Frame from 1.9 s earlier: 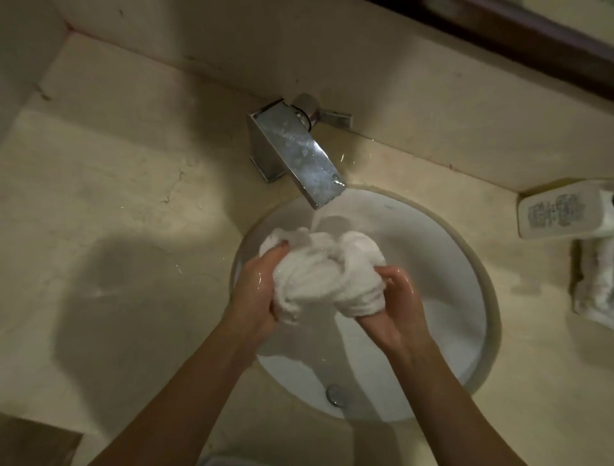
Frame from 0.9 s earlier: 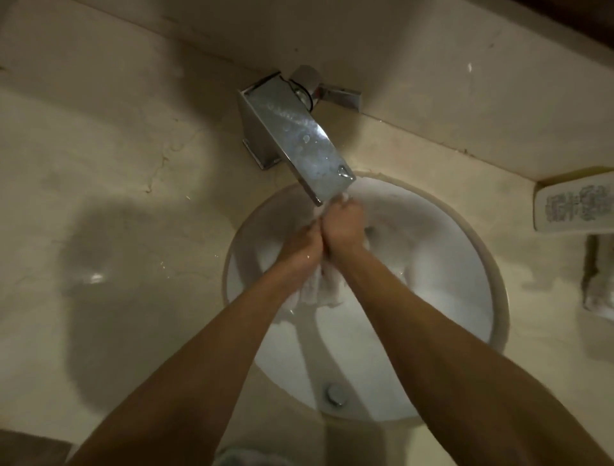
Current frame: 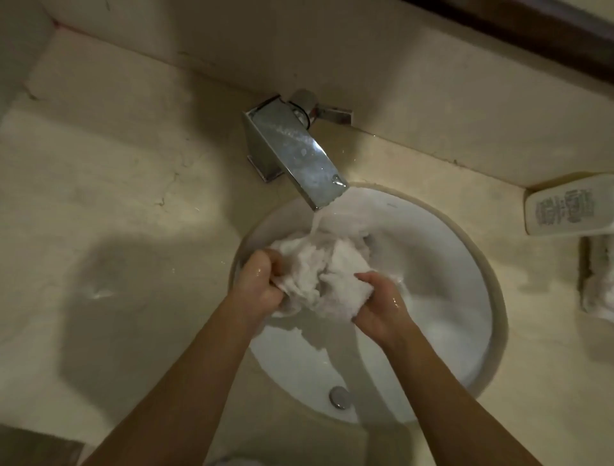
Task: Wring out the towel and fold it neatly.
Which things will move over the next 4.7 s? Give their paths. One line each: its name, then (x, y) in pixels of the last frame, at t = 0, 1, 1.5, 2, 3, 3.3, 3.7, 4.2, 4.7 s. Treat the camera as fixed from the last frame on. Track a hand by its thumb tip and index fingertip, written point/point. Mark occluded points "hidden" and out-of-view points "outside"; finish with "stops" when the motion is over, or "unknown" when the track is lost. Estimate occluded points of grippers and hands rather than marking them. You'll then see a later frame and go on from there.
wet white towel with red flower logo: (321, 276) (316, 271) (312, 275) (308, 278) (335, 269) (322, 271) (319, 282) (320, 261) (325, 269)
left hand: (285, 264)/(298, 250) (316, 228)/(320, 239) unknown
right hand: (345, 276)/(333, 267) (327, 213)/(325, 219) unknown

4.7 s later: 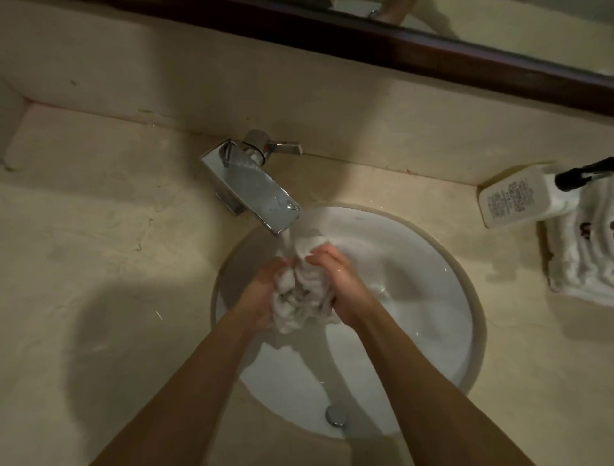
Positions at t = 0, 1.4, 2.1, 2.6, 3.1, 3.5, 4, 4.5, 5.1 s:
wet white towel with red flower logo: (301, 288) (291, 308) (366, 263) (415, 279) (326, 348) (324, 288) (283, 280) (285, 259) (294, 261)
left hand: (293, 253)/(305, 265) (254, 240)/(248, 243) (370, 324)/(349, 271) (316, 301)/(322, 273) (362, 304)/(390, 269) (322, 300)/(318, 279) (283, 227)/(288, 221) (291, 248)/(265, 218) (298, 233)/(290, 222)
right hand: (305, 256)/(308, 258) (267, 229)/(271, 224) (421, 202)/(387, 208) (525, 247)/(495, 239) (331, 376)/(368, 249) (340, 289)/(338, 264) (272, 279)/(297, 211) (273, 260)/(273, 250) (296, 276)/(279, 251)

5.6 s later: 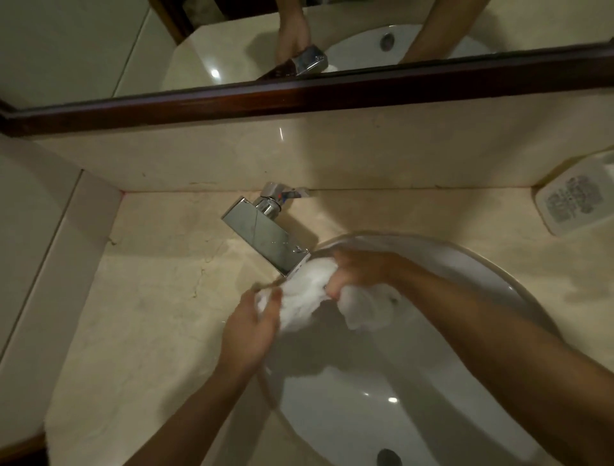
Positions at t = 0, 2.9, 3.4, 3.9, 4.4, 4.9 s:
wet white towel with red flower logo: (312, 290) hidden (310, 301) (326, 302) (347, 309) (370, 307)

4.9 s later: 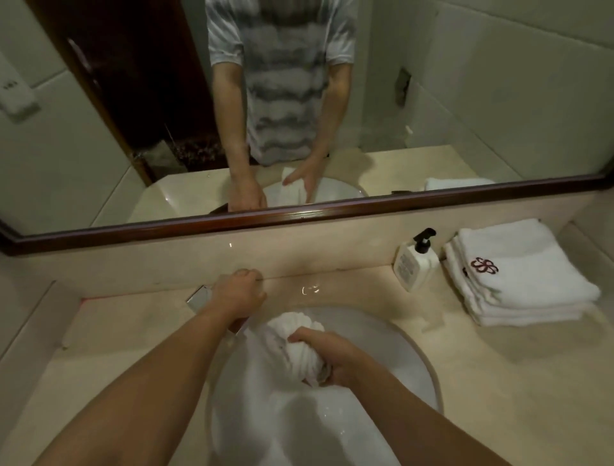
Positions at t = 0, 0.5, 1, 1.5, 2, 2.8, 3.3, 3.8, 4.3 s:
wet white towel with red flower logo: (297, 348) (311, 339) (311, 378) (311, 378) (315, 375) (309, 365) (333, 363) (334, 364) (308, 393)
left hand: (265, 290)/(260, 275) (282, 295)/(272, 275) (305, 337)/(340, 339) (318, 329)/(315, 342) (306, 365)/(296, 330) (333, 347)/(338, 353) (331, 352)/(314, 314) (313, 337)/(325, 341) (329, 373)/(334, 372)
right hand: (289, 343)/(293, 347) (302, 328)/(300, 335) (326, 370)/(303, 378) (293, 380)/(290, 391) (333, 363)/(323, 385) (310, 340)/(324, 334) (352, 338)/(365, 341) (348, 334)/(358, 341) (305, 369)/(313, 360)

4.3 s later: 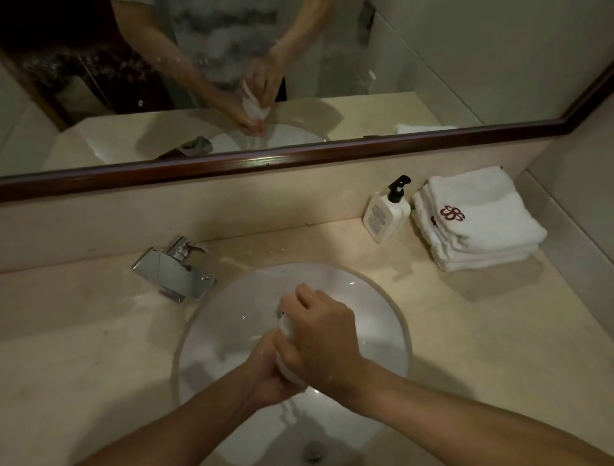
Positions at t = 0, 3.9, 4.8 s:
wet white towel with red flower logo: (286, 354) (339, 334) outside
left hand: (305, 330)/(311, 330) (323, 284)/(334, 300) (606, 367)/(600, 370)
right hand: (281, 330)/(290, 320) (367, 292)/(365, 304) outside

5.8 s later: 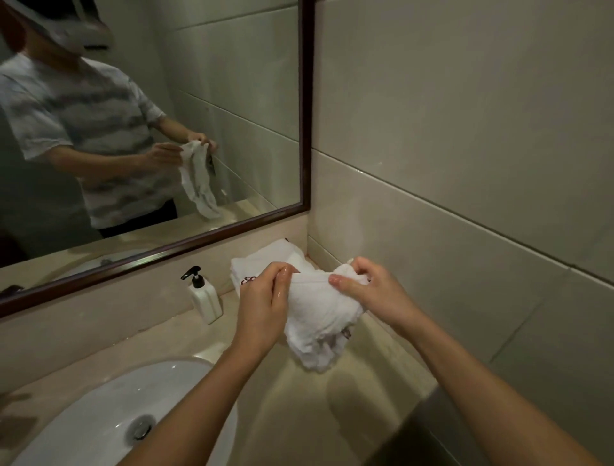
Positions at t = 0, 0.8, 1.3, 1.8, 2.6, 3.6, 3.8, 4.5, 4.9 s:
wet white towel with red flower logo: (319, 315) (348, 337) (341, 341) (337, 320) (318, 352) (326, 306) (312, 320) (323, 266) (307, 229)
left hand: (284, 266)/(296, 272) (357, 322)/(338, 255) (356, 299)/(353, 288) (313, 257)/(317, 259) (308, 278)/(321, 275) (292, 268)/(285, 276) (266, 290)/(244, 278) (236, 180)/(231, 186) (228, 165)/(222, 176)
right hand: (328, 279)/(350, 286) (331, 257)/(340, 268) (352, 268)/(346, 263) (397, 301)/(368, 279) (327, 336)/(317, 326) (357, 236)/(354, 242) (364, 310)/(384, 288) (367, 191)/(362, 177) (409, 166)/(396, 152)

